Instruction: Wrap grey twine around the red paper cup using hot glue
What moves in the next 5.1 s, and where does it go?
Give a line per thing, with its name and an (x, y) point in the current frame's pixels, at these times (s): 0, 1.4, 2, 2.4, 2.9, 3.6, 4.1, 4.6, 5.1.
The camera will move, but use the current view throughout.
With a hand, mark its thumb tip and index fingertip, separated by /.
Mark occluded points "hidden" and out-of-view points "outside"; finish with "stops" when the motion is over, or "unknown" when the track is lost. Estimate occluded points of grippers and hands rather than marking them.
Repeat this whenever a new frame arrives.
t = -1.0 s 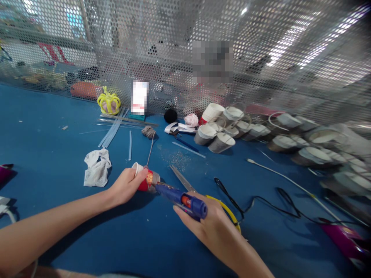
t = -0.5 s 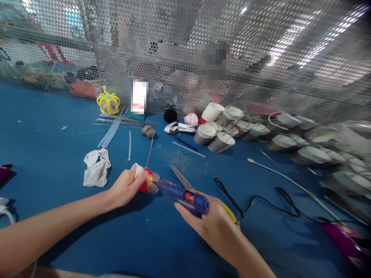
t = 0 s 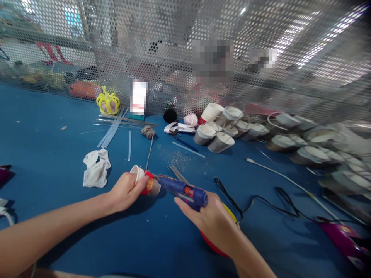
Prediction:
red paper cup: (147, 183) (145, 181) (145, 179) (147, 182) (146, 183) (153, 204) (149, 198) (151, 205) (151, 206)
blue hot glue gun: (184, 192) (185, 197) (182, 200) (208, 163) (197, 164) (206, 181) stops
grey twine: (150, 153) (150, 153) (150, 153) (150, 153) (150, 153) (154, 162) (160, 163) stops
left hand: (147, 177)/(138, 192) (147, 173)/(140, 191) (145, 170)/(147, 185) (146, 172)/(142, 186) (146, 175)/(138, 188) (152, 207)/(142, 217) (152, 183)/(148, 194) (155, 193)/(148, 204) (152, 198)/(142, 210)
right hand: (181, 198)/(189, 207) (179, 203)/(186, 211) (178, 209)/(184, 216) (203, 167)/(204, 174) (200, 166)/(203, 173) (154, 194)/(150, 191) (172, 175)/(171, 178) (168, 173)/(168, 177) (163, 176)/(163, 181)

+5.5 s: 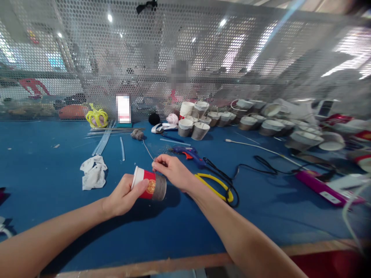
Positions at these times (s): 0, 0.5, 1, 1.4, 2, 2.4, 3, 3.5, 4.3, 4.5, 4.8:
red paper cup: (150, 185) (149, 185) (149, 186) (148, 184) (142, 171) (142, 170) (143, 166) (141, 168) (148, 175) (148, 176) (149, 178)
grey twine: (149, 152) (148, 152) (149, 152) (149, 152) (147, 150) (146, 150) (143, 146) stops
left hand: (147, 180)/(141, 195) (146, 183)/(140, 199) (146, 181)/(138, 198) (145, 174)/(141, 191) (139, 158)/(141, 165) (140, 157)/(145, 164) (140, 156)/(147, 164) (142, 157)/(144, 168) (153, 173)/(150, 183) (151, 174)/(148, 183) (153, 176)/(147, 186)
right hand: (153, 164)/(154, 168) (151, 167)/(153, 171) (150, 168)/(152, 172) (151, 168)/(153, 171) (158, 153)/(156, 162) (148, 169)/(153, 165) (151, 163)/(160, 168) (160, 151)/(153, 161) (167, 146)/(157, 161) (158, 153)/(148, 170) (156, 158)/(142, 162)

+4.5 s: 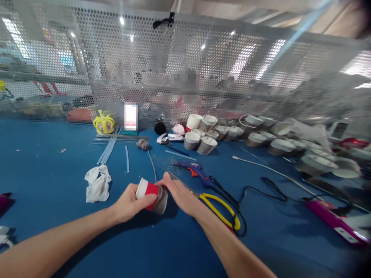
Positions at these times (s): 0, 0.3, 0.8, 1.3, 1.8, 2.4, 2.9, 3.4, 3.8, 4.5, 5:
red paper cup: (152, 196) (153, 198) (157, 210) (146, 187) (139, 188) stops
blue hot glue gun: (195, 169) (195, 169) (195, 169) (188, 166) (190, 158) (172, 192) (170, 194) (168, 197) (168, 197) (170, 196) (170, 195)
grey twine: (152, 164) (152, 164) (152, 166) (143, 164) stops
left hand: (156, 195)/(152, 203) (157, 197)/(150, 206) (162, 208)/(152, 214) (147, 177)/(143, 190) (139, 176)/(137, 190) (135, 172)/(139, 189) (136, 172)/(137, 188) (135, 171)/(136, 187) (135, 172)/(135, 188) (135, 172)/(136, 189) (135, 174)/(138, 191)
right hand: (165, 172)/(152, 187) (163, 179)/(147, 180) (158, 183)/(153, 182) (192, 163)/(191, 162) (189, 169)/(190, 163) (168, 199)/(173, 205) (167, 201)/(170, 207) (168, 203)/(169, 208) (168, 204)/(171, 211) stops

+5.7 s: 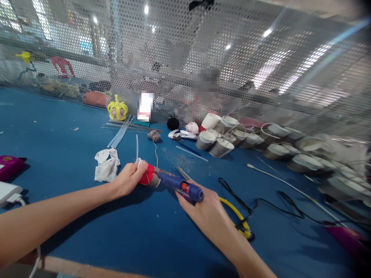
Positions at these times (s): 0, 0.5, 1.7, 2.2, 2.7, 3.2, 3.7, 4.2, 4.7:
red paper cup: (148, 175) (148, 174) (149, 173) (148, 173) (148, 173) (148, 172) (149, 174) (149, 178) (154, 186)
blue hot glue gun: (181, 186) (182, 187) (180, 190) (179, 190) (178, 192) (177, 194) (194, 172) (196, 160) (207, 173)
left hand: (147, 164)/(147, 180) (147, 164)/(145, 181) (148, 160)/(150, 178) (148, 160)/(148, 177) (148, 159)/(146, 176) (148, 159)/(147, 177) (147, 163)/(143, 179) (148, 171)/(139, 184) (152, 186)/(144, 197)
right hand: (181, 192)/(182, 197) (183, 193)/(183, 198) (181, 195)/(183, 202) (181, 195)/(184, 203) (181, 197)/(183, 205) (180, 199)/(183, 207) (184, 180)/(186, 184) (194, 160)/(198, 169) (167, 163)/(162, 177)

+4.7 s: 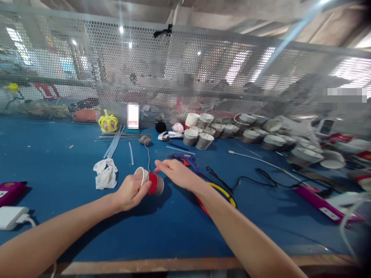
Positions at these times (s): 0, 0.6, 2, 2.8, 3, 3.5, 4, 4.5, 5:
red paper cup: (150, 182) (156, 194) (156, 196) (154, 193) (152, 191) (149, 188) (149, 185) (148, 176) (144, 178)
grey twine: (148, 158) (156, 156) (157, 157) (154, 159) (154, 159) (154, 159) (154, 159) (154, 157) (151, 156)
left hand: (149, 183)/(143, 194) (154, 187)/(145, 202) (152, 187)/(145, 207) (147, 187)/(139, 206) (145, 181)/(142, 202) (143, 175)/(147, 188) (142, 168)/(145, 183) (145, 172)/(152, 182) (146, 168)/(148, 177)
right hand: (157, 161)/(156, 174) (160, 164)/(160, 169) (162, 163)/(164, 170) (153, 176)/(157, 182) (153, 177)/(156, 183) (158, 183)/(156, 184) (159, 185)/(156, 185) (160, 161)/(162, 173) (159, 165)/(160, 172)

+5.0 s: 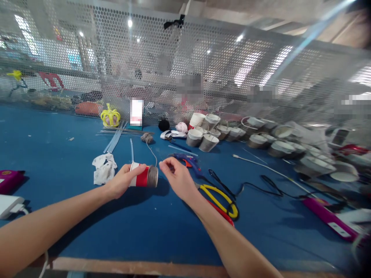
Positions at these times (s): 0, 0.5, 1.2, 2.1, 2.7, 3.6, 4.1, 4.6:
blue hot glue gun: (190, 161) (190, 161) (187, 157) (175, 175) (174, 178) (174, 181) (175, 177) (175, 174)
left hand: (146, 165)/(148, 175) (150, 174)/(148, 182) (145, 167)/(146, 177) (144, 165)/(147, 177) (145, 164)/(147, 177) (144, 165)/(149, 176) (144, 165)/(148, 176) (144, 169)/(142, 181)
right hand: (160, 164)/(161, 171) (158, 167)/(145, 170) (190, 163)/(193, 158) (171, 182)/(176, 187) (171, 185)/(182, 192) (173, 188)/(183, 195) (172, 185)/(182, 192) (173, 181)/(178, 188)

